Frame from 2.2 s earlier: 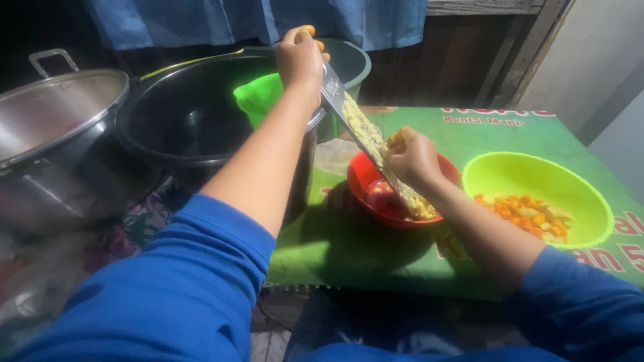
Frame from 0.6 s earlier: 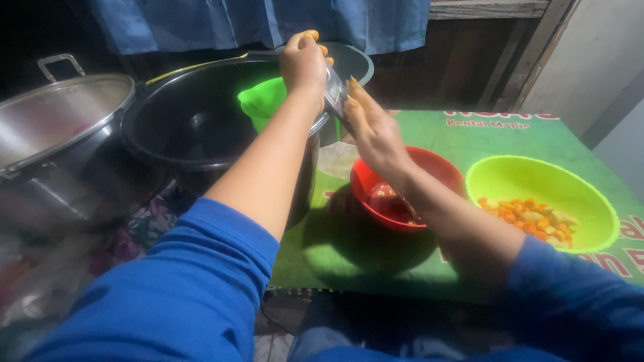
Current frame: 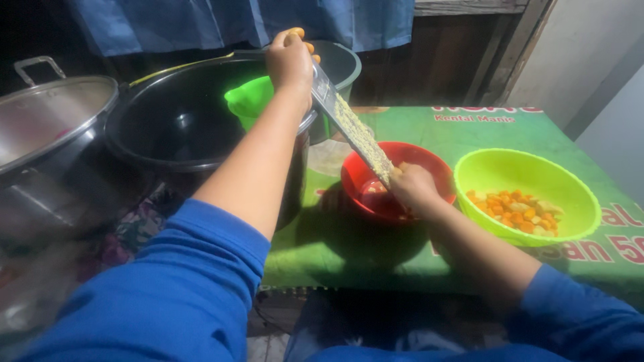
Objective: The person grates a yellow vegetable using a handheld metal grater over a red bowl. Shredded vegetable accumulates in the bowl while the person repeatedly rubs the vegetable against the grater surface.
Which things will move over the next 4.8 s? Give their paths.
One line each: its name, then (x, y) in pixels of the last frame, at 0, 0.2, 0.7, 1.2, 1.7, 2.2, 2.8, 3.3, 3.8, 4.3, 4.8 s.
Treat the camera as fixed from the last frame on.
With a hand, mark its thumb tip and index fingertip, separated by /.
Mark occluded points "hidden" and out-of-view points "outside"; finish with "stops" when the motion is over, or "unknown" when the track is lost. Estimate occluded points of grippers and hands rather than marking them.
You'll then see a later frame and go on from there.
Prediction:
pale yellow vegetable chunk: hidden hidden hidden hidden hidden hidden (407, 164) (392, 168) (391, 161) (387, 154) (383, 147)
right hand: (391, 166)/(393, 178) (389, 168)/(384, 155) (400, 184)/(398, 176) (504, 204)/(509, 203) (504, 185)/(496, 177) (487, 203)/(486, 199) (413, 161)/(411, 153) (387, 164)/(387, 158) (386, 155)/(386, 154) (387, 152)/(385, 150) (379, 148)/(381, 145)

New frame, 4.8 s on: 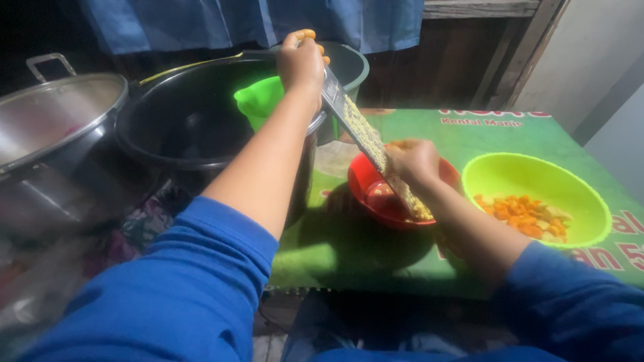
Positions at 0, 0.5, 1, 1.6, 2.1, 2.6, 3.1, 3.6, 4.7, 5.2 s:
pale yellow vegetable chunk: (390, 150) (390, 155) (389, 150) (400, 166) (399, 166) (395, 162) (386, 151) (370, 130) stops
right hand: (387, 151)/(388, 148) (386, 152)/(389, 149) (384, 150)/(385, 151) (394, 162)/(397, 161) (391, 167)/(396, 164) (387, 159)/(389, 157) (383, 152)/(385, 147) (369, 135)/(366, 135) (369, 136)/(367, 137) (369, 135)/(367, 130)

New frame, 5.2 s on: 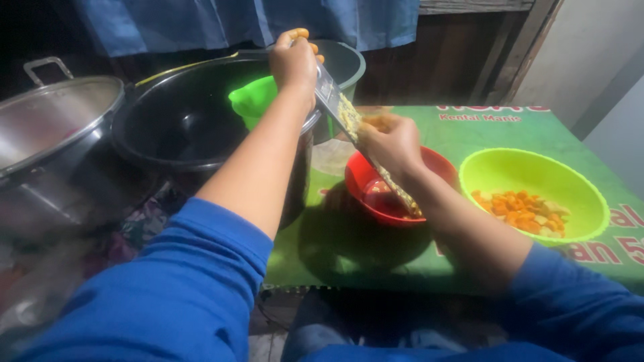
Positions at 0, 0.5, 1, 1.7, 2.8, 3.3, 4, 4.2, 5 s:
pale yellow vegetable chunk: (364, 125) (347, 97) (369, 128) (394, 165) (393, 162) (398, 165) (364, 124) (382, 145) (368, 128)
right hand: (364, 132)/(362, 127) (344, 99)/(343, 92) (393, 185)/(394, 178) (391, 163)/(397, 155) (388, 156)/(397, 160) (391, 161)/(399, 163) (367, 130)/(368, 126) (381, 145)/(388, 146) (370, 136)/(369, 132)

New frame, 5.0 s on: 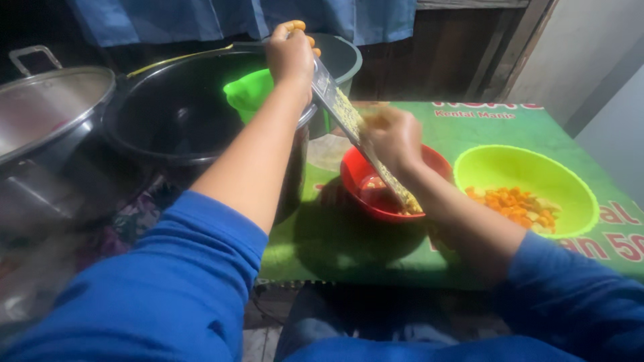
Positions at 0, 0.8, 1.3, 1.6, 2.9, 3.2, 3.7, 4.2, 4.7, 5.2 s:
pale yellow vegetable chunk: (366, 122) (384, 146) (380, 135) (358, 110) (388, 149) (348, 100) (350, 98) (358, 106) (364, 116) (371, 127)
right hand: (368, 129)/(367, 125) (381, 142)/(387, 146) (376, 135)/(382, 135) (366, 120)/(365, 112) (383, 146)/(388, 146) (358, 109)/(352, 101) (355, 105)/(352, 101) (361, 116)/(360, 110) (362, 125)/(363, 119) (370, 133)/(371, 129)

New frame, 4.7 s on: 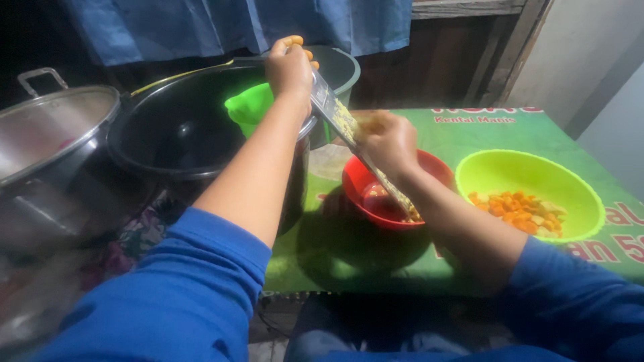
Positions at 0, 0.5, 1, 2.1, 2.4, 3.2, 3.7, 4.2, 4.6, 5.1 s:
flat metal grater: (346, 130) (349, 132) (350, 133) (349, 131) (351, 134) (344, 126) (343, 124) (335, 116) (353, 134) (352, 133)
pale yellow vegetable chunk: (362, 127) (369, 138) (375, 144) (366, 135) (390, 162) (358, 131) (357, 127) (340, 101) (381, 153) (381, 149)
right hand: (361, 136)/(362, 130) (369, 144)/(370, 139) (372, 147)/(375, 144) (365, 142)/(366, 135) (384, 158)/(390, 158) (358, 137)/(361, 133) (356, 136)/(358, 129) (343, 111)/(343, 106) (376, 152)/(380, 148) (376, 147)/(382, 142)

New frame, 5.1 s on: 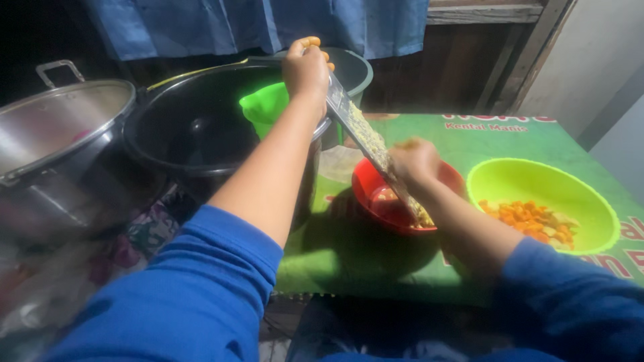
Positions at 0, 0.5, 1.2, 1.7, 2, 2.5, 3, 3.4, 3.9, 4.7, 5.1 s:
flat metal grater: (364, 136) (356, 125) (361, 132) (355, 123) (366, 137) (367, 136) (365, 136) (362, 132) (354, 121) (367, 137) (367, 137)
pale yellow vegetable chunk: (393, 153) (368, 117) (379, 142) (368, 124) (393, 151) (400, 164) (399, 162) (380, 137) (368, 126) (390, 145) (398, 159)
right hand: (388, 150)/(394, 146) (372, 123)/(372, 114) (382, 148)/(381, 144) (373, 133)/(374, 126) (386, 150)/(389, 150) (396, 161)/(402, 162) (395, 159)/(400, 160) (379, 137)/(379, 132) (366, 133)/(373, 126) (385, 147)/(390, 145) (392, 157)/(396, 154)

